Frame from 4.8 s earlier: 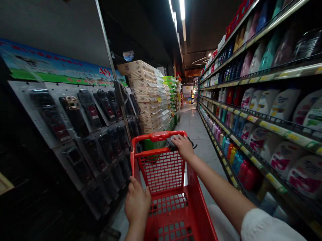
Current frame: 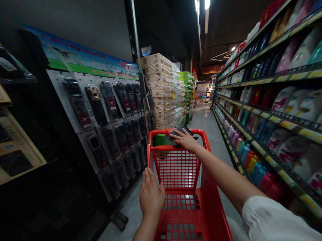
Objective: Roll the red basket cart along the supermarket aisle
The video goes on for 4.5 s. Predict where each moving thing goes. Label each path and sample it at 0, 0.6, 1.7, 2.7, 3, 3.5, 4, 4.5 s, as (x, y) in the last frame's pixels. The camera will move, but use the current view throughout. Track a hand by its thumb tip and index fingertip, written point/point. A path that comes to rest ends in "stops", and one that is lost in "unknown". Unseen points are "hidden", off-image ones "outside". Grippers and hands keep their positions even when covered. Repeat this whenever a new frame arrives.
dark grey cleaning cloth: (179, 135) (199, 134) (207, 132) (164, 135) (157, 138) (157, 142) (162, 136) (156, 150)
right hand: (179, 143)/(172, 142) (205, 138)/(194, 134) (212, 136)/(207, 128) (156, 133)/(154, 129) (155, 143)/(146, 133) (163, 143)/(154, 141) (159, 139)/(154, 133) (158, 154)/(149, 150)

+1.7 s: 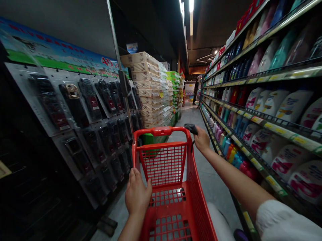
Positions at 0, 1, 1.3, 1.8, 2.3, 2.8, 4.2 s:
dark grey cleaning cloth: (191, 129) (151, 135) (144, 138) (143, 142) (149, 135) (143, 150) (130, 109)
left hand: (145, 178)/(135, 169) (145, 184)/(136, 171) (145, 185)/(136, 171) (145, 185)/(136, 172) (146, 186)/(138, 171) (147, 185)/(139, 170) (144, 184)/(135, 169)
right hand: (195, 133)/(191, 126) (143, 134)/(141, 129) (142, 143)/(132, 134) (150, 143)/(141, 141) (146, 139)/(141, 133) (145, 154)/(135, 151) (138, 114)/(126, 105)

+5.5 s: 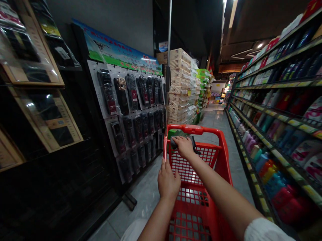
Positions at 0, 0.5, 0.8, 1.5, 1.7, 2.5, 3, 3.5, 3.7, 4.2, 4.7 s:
dark grey cleaning cloth: (180, 142) (193, 144) (202, 145) (217, 133) (221, 130) (228, 144) (224, 157) (201, 144) (185, 142) (204, 156) (202, 169)
left hand: (173, 171)/(168, 160) (172, 170)/(166, 157) (173, 169)/(166, 157) (174, 166)/(166, 155) (174, 165)/(166, 155) (176, 165)/(167, 155) (174, 166)/(166, 155) stops
right hand: (178, 144)/(172, 139) (192, 146)/(184, 140) (197, 145)/(191, 139) unknown

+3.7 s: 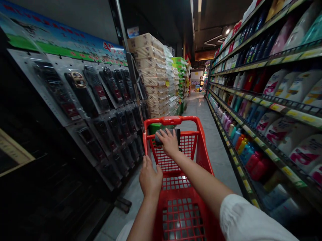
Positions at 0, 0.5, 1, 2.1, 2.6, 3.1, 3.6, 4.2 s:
dark grey cleaning cloth: (166, 137) (187, 146) (187, 158) (174, 149) (168, 157) (164, 158) (157, 161) (150, 158)
left hand: (155, 165)/(147, 156) (156, 165)/(146, 156) (156, 164)/(146, 155) (153, 165)/(147, 156) (153, 166)/(148, 156) (153, 166)/(149, 156) (151, 165)/(149, 156) (148, 165)/(147, 157)
right hand: (162, 143)/(156, 133) (186, 153)/(183, 141) (188, 164)/(189, 154) (176, 159)/(176, 145) (172, 165)/(167, 152) (168, 165)/(161, 154) (162, 165)/(156, 155) (150, 165)/(149, 151)

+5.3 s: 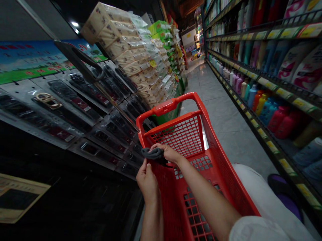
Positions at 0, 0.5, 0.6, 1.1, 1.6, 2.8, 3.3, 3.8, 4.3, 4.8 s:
red plastic basket cart: (189, 166) (188, 165) (188, 166) (188, 165) (187, 167) (184, 169) (182, 169) (184, 166) (184, 166) (188, 166)
dark grey cleaning cloth: (154, 155) (162, 162) (167, 168) (167, 162) (174, 173) (192, 132) (194, 152) (198, 131) (198, 144) (180, 147)
right hand: (154, 157)/(151, 154) (160, 162)/(157, 162) (165, 167)/(163, 166) (165, 162)/(163, 161) (169, 169)/(167, 168) (195, 138)/(191, 129) (195, 155)/(188, 149) (195, 131)/(198, 121) (201, 150)/(198, 143) (181, 155)/(181, 143)

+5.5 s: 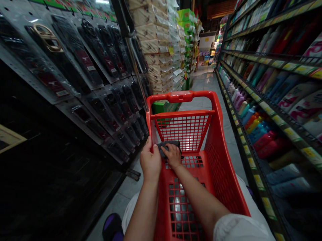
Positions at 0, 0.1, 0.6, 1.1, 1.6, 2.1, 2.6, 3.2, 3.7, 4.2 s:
red plastic basket cart: (189, 161) (189, 161) (185, 162) (183, 162) (182, 162) (183, 161) (183, 161) (183, 163) (186, 163) (184, 160)
dark grey cleaning cloth: (168, 148) (173, 151) (186, 155) (189, 154) (194, 148) (183, 124) (175, 149) (169, 145) (168, 159) (165, 160)
left hand: (154, 145)/(151, 135) (155, 144)/(151, 135) (154, 144)/(150, 134) (153, 144)/(149, 134) (152, 144)/(148, 134) (153, 144)/(149, 134) (152, 144)/(149, 134) (151, 145)/(147, 135) (152, 145)/(148, 135) (153, 153)/(150, 137)
right hand: (167, 153)/(162, 148) (170, 155)/(166, 153) (186, 155)/(181, 151) (187, 155)/(183, 151) (193, 146)/(195, 145) (185, 132)/(185, 122) (181, 153)/(174, 146) (166, 150)/(160, 146) (167, 161)/(162, 156) (164, 161)/(160, 158)

